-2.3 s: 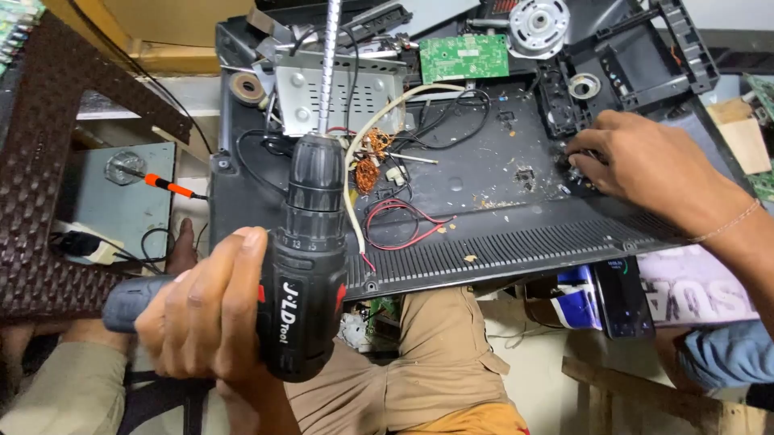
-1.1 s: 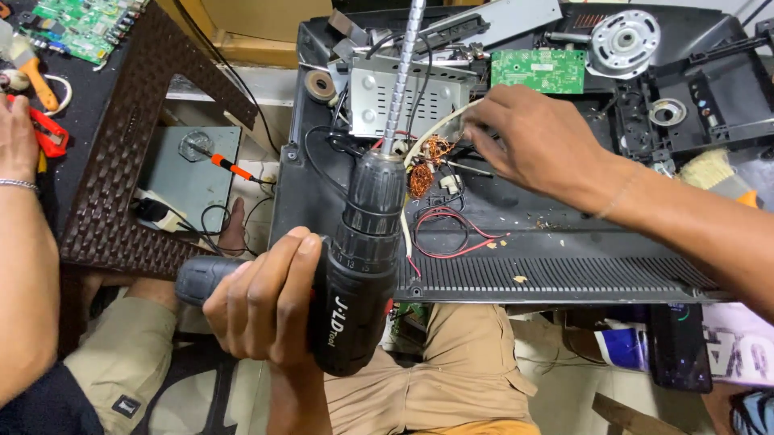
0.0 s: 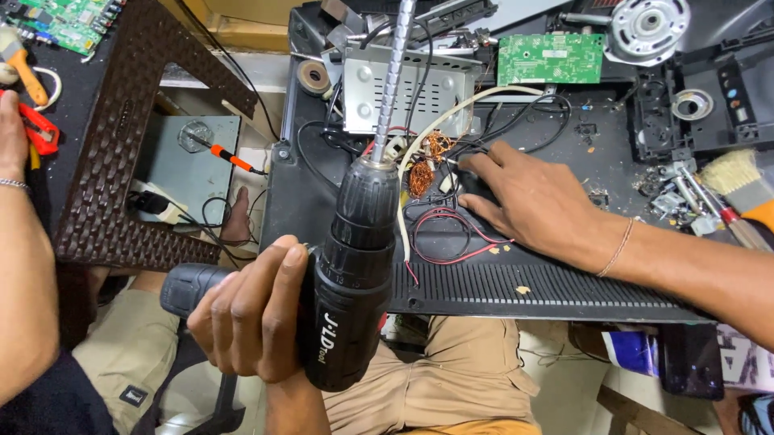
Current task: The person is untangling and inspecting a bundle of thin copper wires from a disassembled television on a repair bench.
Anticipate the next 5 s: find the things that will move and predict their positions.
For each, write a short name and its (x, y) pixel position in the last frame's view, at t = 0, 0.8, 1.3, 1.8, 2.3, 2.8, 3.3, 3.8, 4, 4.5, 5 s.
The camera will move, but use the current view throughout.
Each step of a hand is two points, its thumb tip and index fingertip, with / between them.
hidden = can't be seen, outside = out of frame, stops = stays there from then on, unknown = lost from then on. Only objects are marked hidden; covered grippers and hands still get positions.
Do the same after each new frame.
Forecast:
black cordless drill: (343, 302) (345, 292) (351, 294) (354, 294) (352, 296) (345, 290) (340, 289) (382, 267) (396, 248) (396, 226) (389, 222)
bundle of thin copper wire: (420, 178) (420, 178) (420, 178) (420, 178) (420, 178) (417, 202) (488, 218) (647, 275) (648, 269) (646, 276) (633, 303)
thin black cable: (508, 130) (504, 153) (526, 198) (517, 204) (492, 206) (546, 191) stops
left hand: (286, 251)/(296, 252) (300, 226)/(304, 237) (355, 291)/(314, 235) (315, 272)/(319, 240) (356, 303)/(313, 243) (295, 279)/(307, 238) (291, 264)/(315, 230) (381, 238)/(402, 216) (392, 224)/(421, 204) (365, 222)/(442, 193) (393, 280)/(408, 253)
right hand: (460, 201)/(465, 165) (513, 174)/(510, 136) (569, 226)/(565, 232) (513, 196)/(508, 180) (494, 214)/(475, 202) (457, 210)/(412, 208) (496, 220)/(497, 188) (599, 279)/(619, 242) (605, 264)/(619, 235) (576, 269)/(615, 258) (585, 297)/(612, 258)

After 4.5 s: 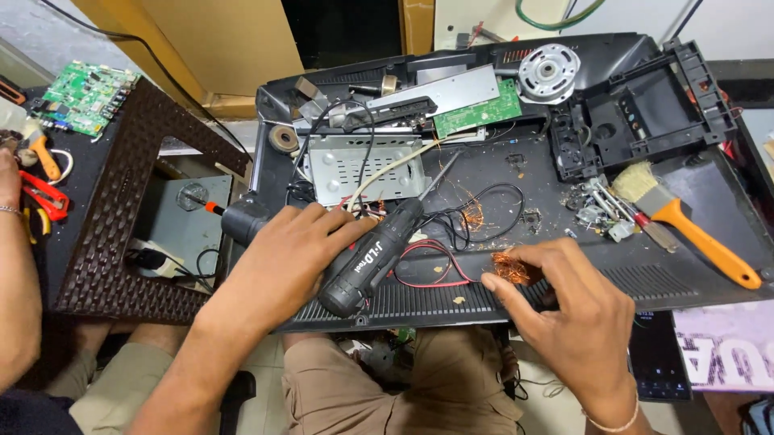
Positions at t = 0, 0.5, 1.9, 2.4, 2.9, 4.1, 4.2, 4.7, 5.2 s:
bundle of thin copper wire: (515, 268) (466, 285) (312, 329) (301, 355) (267, 370) (345, 359) (349, 359) (351, 353) (371, 336)
left hand: (314, 252)/(376, 221) (310, 287)/(320, 265) (342, 339)/(349, 330) (317, 354)/(315, 348) (315, 390)/(287, 340) (352, 348)/(361, 329) (350, 343)/(358, 331) (384, 367)/(370, 330) (363, 351)/(365, 336)
right hand: (484, 273)/(512, 260) (472, 291)/(487, 256) (368, 349)/(364, 291) (370, 344)/(374, 312) (365, 337)/(368, 335) (403, 354)/(416, 328) (407, 355)/(422, 336) (412, 352)/(426, 346) (425, 342)/(450, 329)

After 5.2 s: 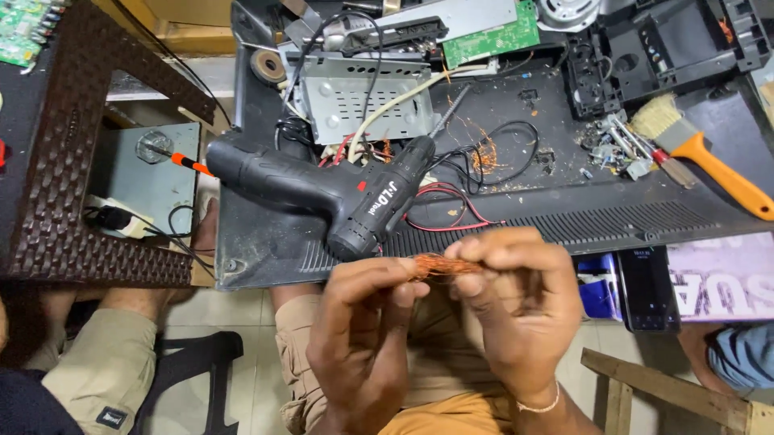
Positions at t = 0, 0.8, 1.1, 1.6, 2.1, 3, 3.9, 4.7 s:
bundle of thin copper wire: (443, 267) (459, 250) (437, 258) (457, 260) (458, 268) (444, 259) (390, 283) (413, 270)
left hand: (401, 293)/(402, 277) (431, 290)/(431, 311) (426, 287)/(407, 258) (411, 296)/(414, 289) (426, 300)/(430, 292) (409, 291)/(412, 279) (388, 294)/(381, 285) (375, 302)/(365, 283)
right hand: (472, 280)/(498, 265) (491, 231)/(497, 219) (436, 257)/(449, 245) (506, 244)/(526, 230) (536, 245)/(533, 220) (446, 282)/(451, 254) (413, 322)/(411, 275) (451, 276)/(453, 268)

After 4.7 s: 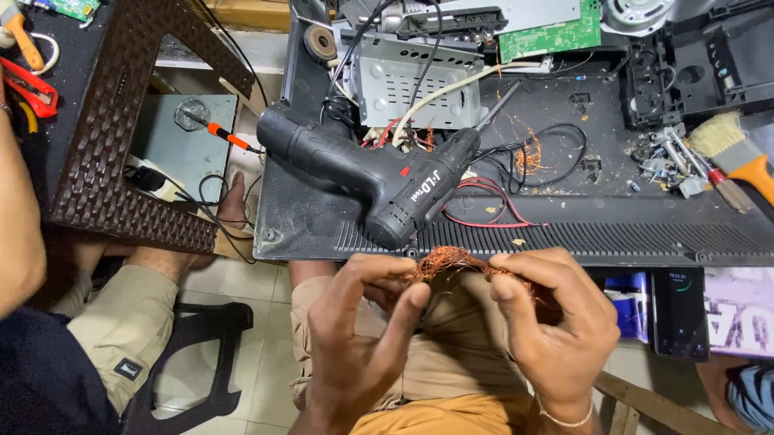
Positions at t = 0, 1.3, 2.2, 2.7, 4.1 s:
bundle of thin copper wire: (460, 261) (486, 254) (455, 290) (465, 280) (680, 265)
left hand: (420, 288)/(410, 269) (325, 290)/(314, 295) (385, 269)/(383, 265) (373, 285)/(363, 259) (177, 290)/(193, 307)
right hand: (498, 272)/(499, 265) (497, 253)/(518, 262) (482, 296)/(485, 286) (492, 276)/(509, 270) (722, 250)/(715, 253)

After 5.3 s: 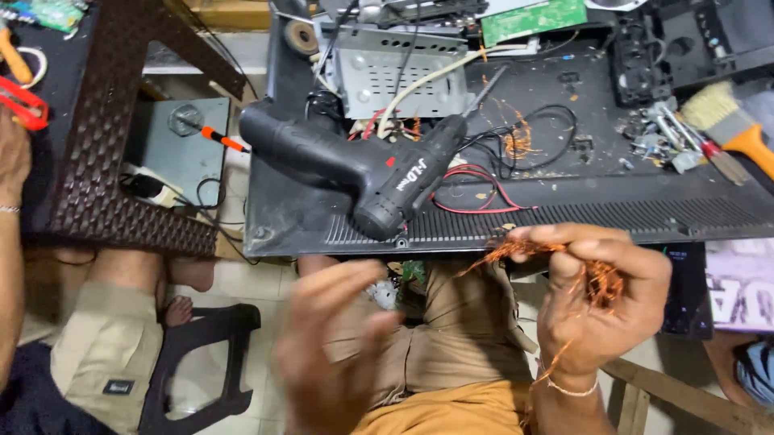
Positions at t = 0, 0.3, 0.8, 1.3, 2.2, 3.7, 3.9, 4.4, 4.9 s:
bundle of thin copper wire: (559, 256) (542, 275) (537, 277) (515, 291) (513, 286) (498, 294) (496, 280) (492, 279) (461, 302)
left hand: (388, 314)/(373, 277) (478, 277)/(477, 266) (460, 278)/(468, 265) (445, 276)/(446, 265) (472, 316)/(474, 306) (450, 290)/(440, 297) (448, 287)/(442, 292) (450, 300)/(430, 281) (473, 329)/(469, 327)
right hand: (565, 257)/(588, 250) (550, 280)/(564, 271) (558, 278)/(571, 276) (512, 299)/(504, 288) (523, 284)/(507, 284) (506, 307)/(496, 300) (497, 296)/(500, 280) (473, 299)/(485, 301) (471, 335)/(462, 340)

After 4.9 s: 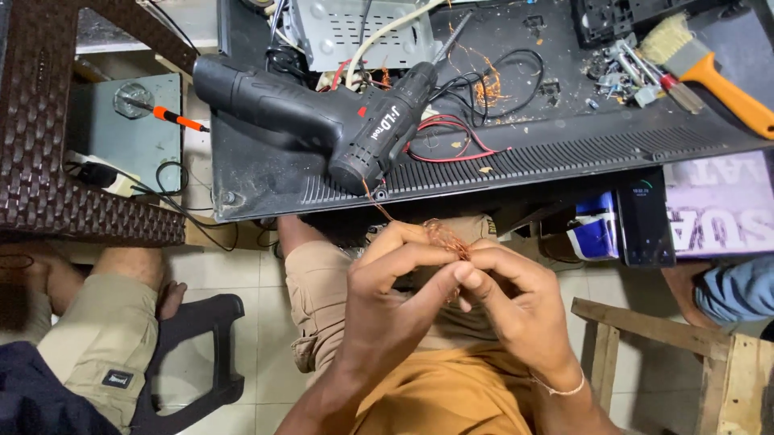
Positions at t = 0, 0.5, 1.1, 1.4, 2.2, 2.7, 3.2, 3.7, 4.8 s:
bundle of thin copper wire: (450, 242) (467, 251) (463, 234) (456, 236) (505, 214) (504, 207) (514, 192) (531, 200) (515, 196)
left hand: (464, 264)/(460, 262) (466, 256)/(460, 261) (449, 248)/(450, 252) (432, 234)/(435, 237) (500, 265)/(490, 231) (478, 231)/(480, 227) (461, 229)/(477, 229) (475, 243)/(484, 233) (463, 225)/(463, 213)
right hand: (462, 273)/(453, 281) (474, 269)/(479, 244) (468, 245)/(470, 252) (467, 248)/(475, 261) (523, 204)/(528, 213) (509, 215)/(518, 211) (521, 198)/(527, 197) (542, 199)/(560, 203) (497, 211)/(488, 188)

